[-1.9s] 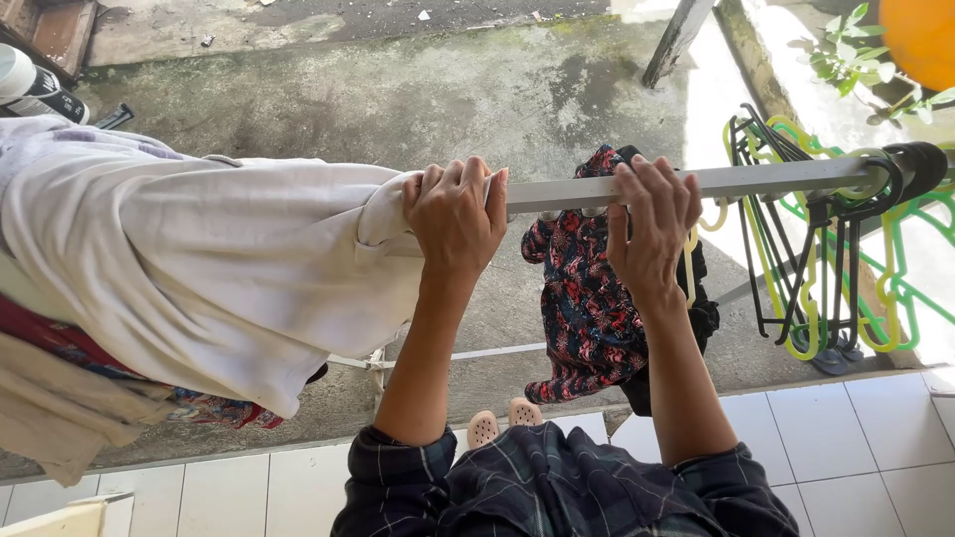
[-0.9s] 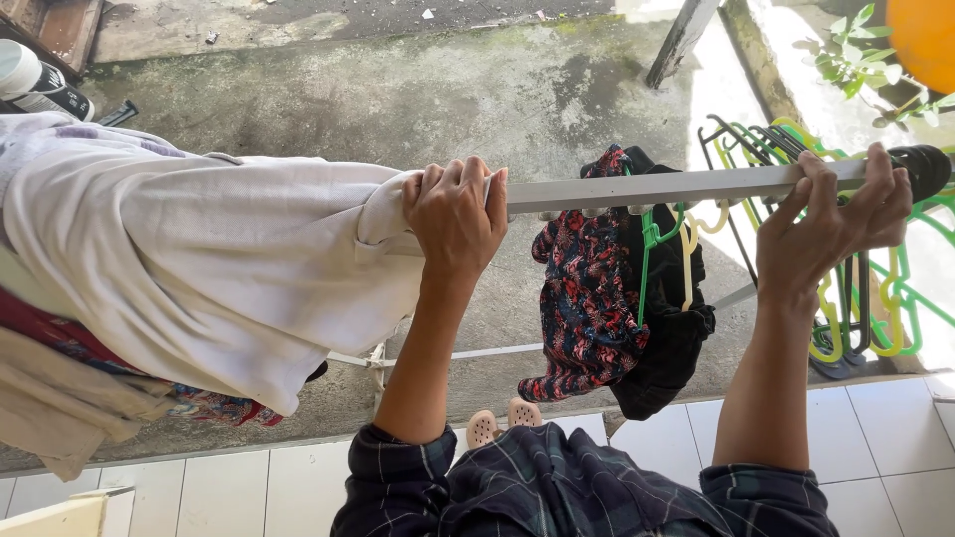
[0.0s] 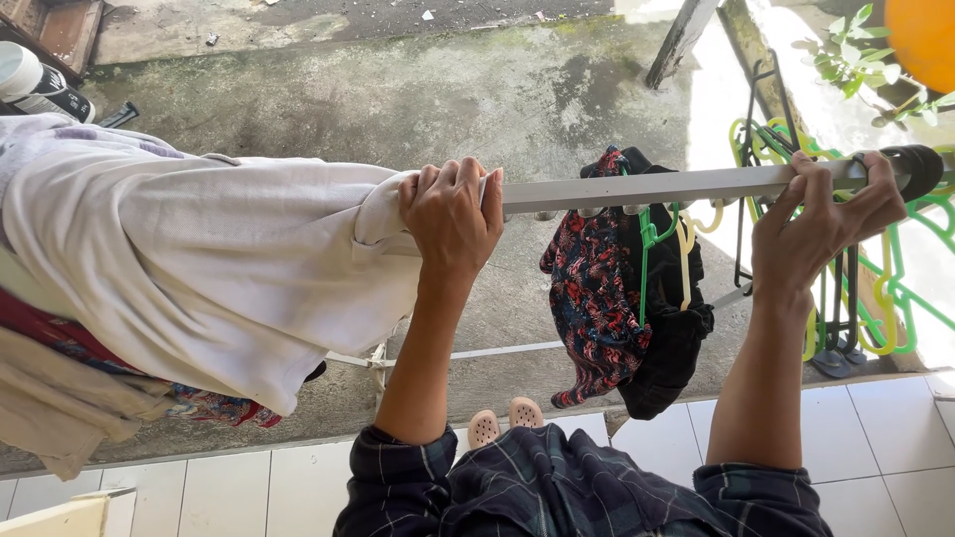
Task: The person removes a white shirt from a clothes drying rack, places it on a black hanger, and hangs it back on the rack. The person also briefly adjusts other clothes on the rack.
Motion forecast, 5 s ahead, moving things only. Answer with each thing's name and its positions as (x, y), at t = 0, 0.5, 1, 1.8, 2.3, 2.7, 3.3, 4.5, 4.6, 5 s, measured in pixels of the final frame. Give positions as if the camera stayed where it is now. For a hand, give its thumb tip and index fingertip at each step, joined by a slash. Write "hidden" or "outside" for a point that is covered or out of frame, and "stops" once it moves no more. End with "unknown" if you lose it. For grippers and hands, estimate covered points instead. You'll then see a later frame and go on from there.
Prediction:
black plastic hanger: (768, 194) (769, 213) (771, 218) (776, 227) (764, 234) (764, 249) (763, 254) (813, 347) (827, 356) (802, 354)
right hand: (814, 167)/(795, 170) (824, 178)/(800, 163) (839, 202)/(862, 160) (843, 211)/(851, 199) (803, 213)/(820, 211) (819, 210)/(826, 214) (825, 224)/(827, 218) (954, 332)/(938, 293) outside outside/(954, 333)

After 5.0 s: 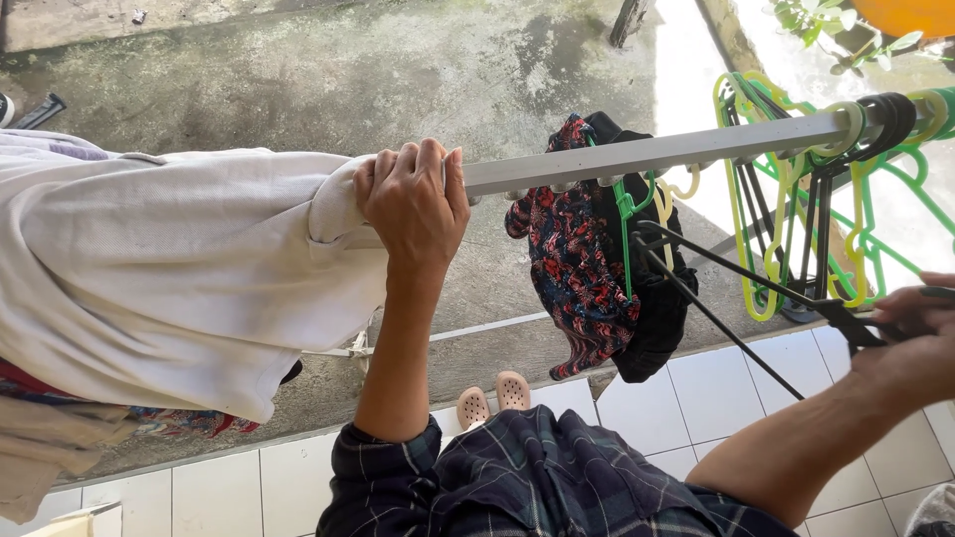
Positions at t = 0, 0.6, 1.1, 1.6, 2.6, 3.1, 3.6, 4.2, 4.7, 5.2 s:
black plastic hanger: (776, 313) (611, 284) (531, 277) (512, 272) (497, 264) (483, 275) stops
left hand: (455, 149)/(438, 162) (452, 153)/(440, 162) (451, 152)/(438, 165) (452, 153)/(439, 166) (453, 152)/(439, 166) (453, 153)/(439, 162) (435, 165)/(437, 160) (343, 248)/(392, 257) (428, 234)/(358, 212) (418, 262)/(419, 269)
right hand: (942, 303)/(919, 281) (693, 238)/(668, 218) (587, 229)/(559, 217) (526, 236)/(510, 232) (517, 209)/(507, 210) (543, 208)/(526, 175) (542, 204)/(515, 161) (537, 209)/(515, 162) stops

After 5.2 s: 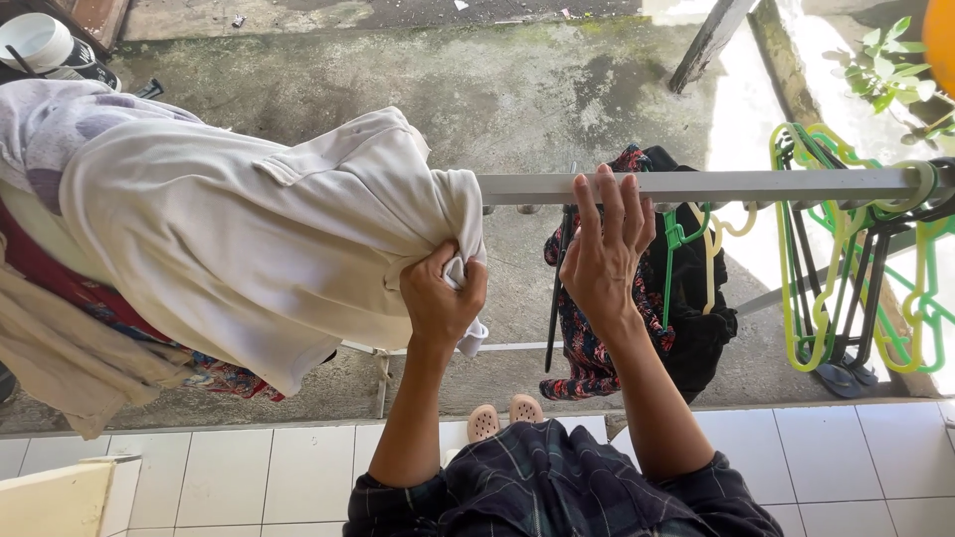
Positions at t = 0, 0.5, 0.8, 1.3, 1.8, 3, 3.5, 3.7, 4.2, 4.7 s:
white collared shirt: (279, 239) (294, 240) (308, 243) (317, 247) (322, 254) (364, 248) (446, 297) (470, 300) (491, 290) (485, 278)
left hand: (473, 262)/(473, 269) (504, 276)/(477, 295) (526, 297)/(493, 314) (529, 296)/(505, 298) (460, 265)/(415, 219) (500, 283)/(479, 251) (507, 318)/(484, 279) (500, 316)/(495, 308) (515, 327)/(514, 313) (503, 330)/(494, 318)
right hand: (587, 229)/(577, 180) (586, 230)/(580, 179) (574, 226)/(574, 179) (487, 219)/(494, 181) (519, 223)/(510, 230) (542, 230)/(528, 217) (534, 243)/(520, 233) (523, 249)/(509, 240) (559, 230)/(544, 218) (566, 223)/(554, 210)

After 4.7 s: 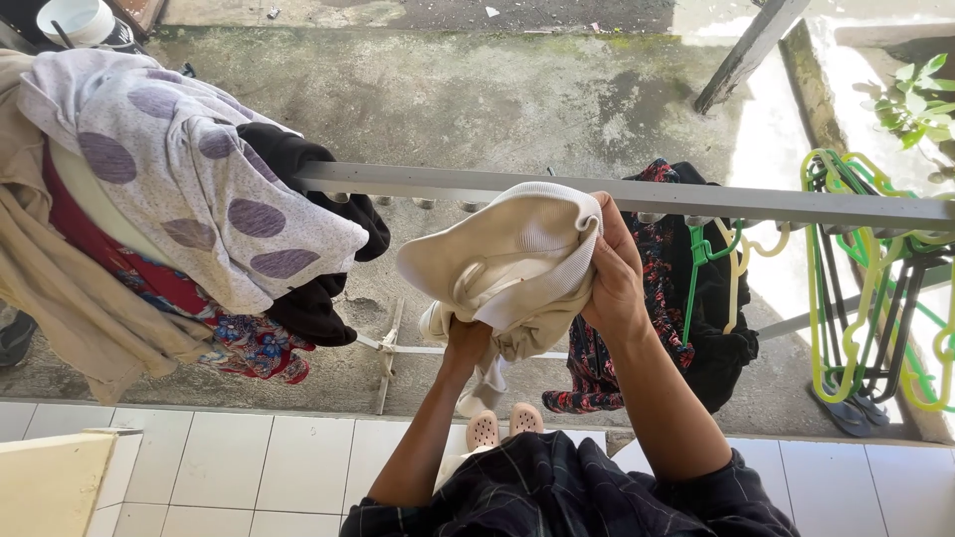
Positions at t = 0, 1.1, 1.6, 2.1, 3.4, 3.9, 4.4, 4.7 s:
white collared shirt: (504, 279) (531, 288) (505, 285) (488, 291) (475, 292) (477, 297) (479, 296) (486, 298)
black plastic hanger: (556, 306) (556, 306) (556, 306) (565, 249) (572, 267) (568, 261) (574, 291) (558, 308)
left hand: (517, 333)/(508, 321) (514, 304)/(520, 293) (491, 275)/(496, 276) (476, 286)/(475, 253) (462, 282)/(451, 255) (465, 286)/(453, 256) (468, 278)/(463, 255) (495, 283)/(495, 268)
right hand: (594, 228)/(582, 215) (590, 235)/(579, 225) (574, 243)/(569, 230) (580, 246)/(570, 236) (605, 228)/(621, 219) (616, 233)/(620, 239) (630, 270)/(628, 274) (593, 300)/(590, 298)

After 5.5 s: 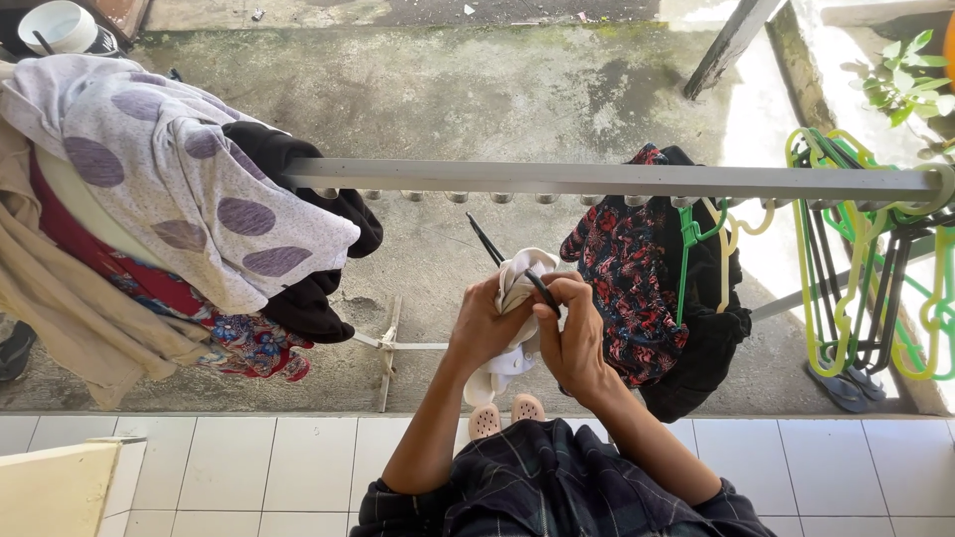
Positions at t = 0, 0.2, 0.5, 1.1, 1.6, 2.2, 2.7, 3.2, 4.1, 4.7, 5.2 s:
white collared shirt: (515, 313) (517, 315) (513, 318) (510, 320) (501, 317) (489, 312) (462, 289) (456, 294) (468, 299) (500, 314) (483, 291)
black plastic hanger: (530, 286) (532, 288) (532, 298) (539, 303) (535, 305) (570, 306) (556, 289) (558, 282) (567, 302) (546, 325) (537, 312)
left hand: (537, 304)/(531, 296) (533, 303)/(532, 297) (532, 311)/(538, 305) (517, 278)/(515, 310) (509, 282)/(513, 306) (491, 292)/(481, 293) (439, 251)/(443, 248) (438, 248)/(437, 244) (448, 253)/(449, 263) (479, 281)/(498, 257) (459, 253)/(477, 232)
right hand: (543, 306)/(548, 298) (533, 306)/(543, 298) (537, 302)/(543, 294) (536, 296)/(533, 271) (525, 302)/(531, 269) (547, 283)/(539, 279) (582, 287)/(562, 282) (603, 291)/(577, 284) (632, 316)/(590, 315) (615, 328)/(567, 331) (586, 341)/(534, 300)

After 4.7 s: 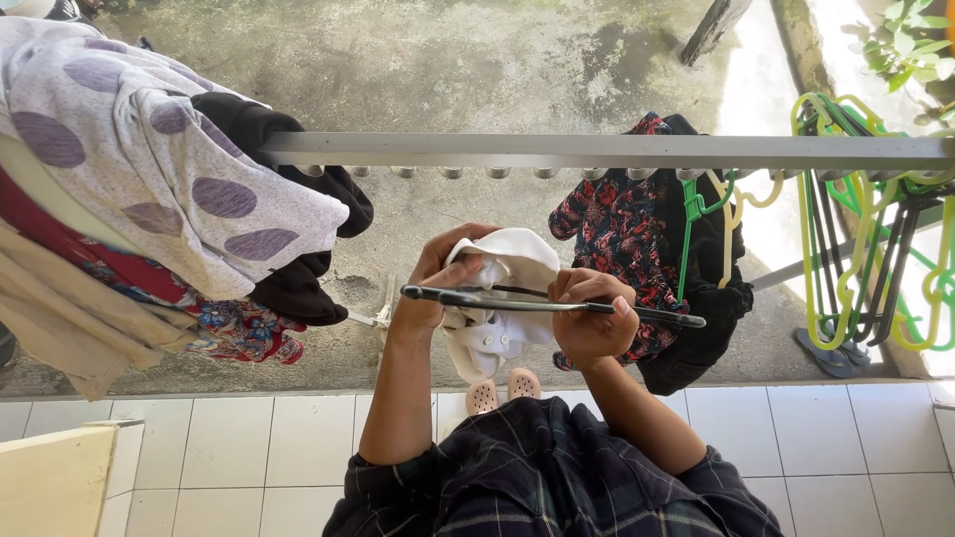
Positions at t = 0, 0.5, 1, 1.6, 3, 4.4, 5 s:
white collared shirt: (497, 294) (479, 271) stops
black plastic hanger: (545, 304) (536, 292) (533, 278) (529, 290) (517, 272) (516, 265) (514, 264)
left hand: (475, 260)/(494, 234) (453, 231)/(472, 208) (448, 228)/(470, 207) (445, 241)/(470, 220) (411, 230)/(415, 198) (382, 212)/(402, 201) (377, 214)/(398, 208)
right hand: (617, 307)/(566, 311) (586, 320)/(532, 278) (578, 294)/(518, 262) (592, 281)/(516, 263) (580, 279)/(558, 264) (571, 277)/(563, 269) (562, 275)/(555, 270)

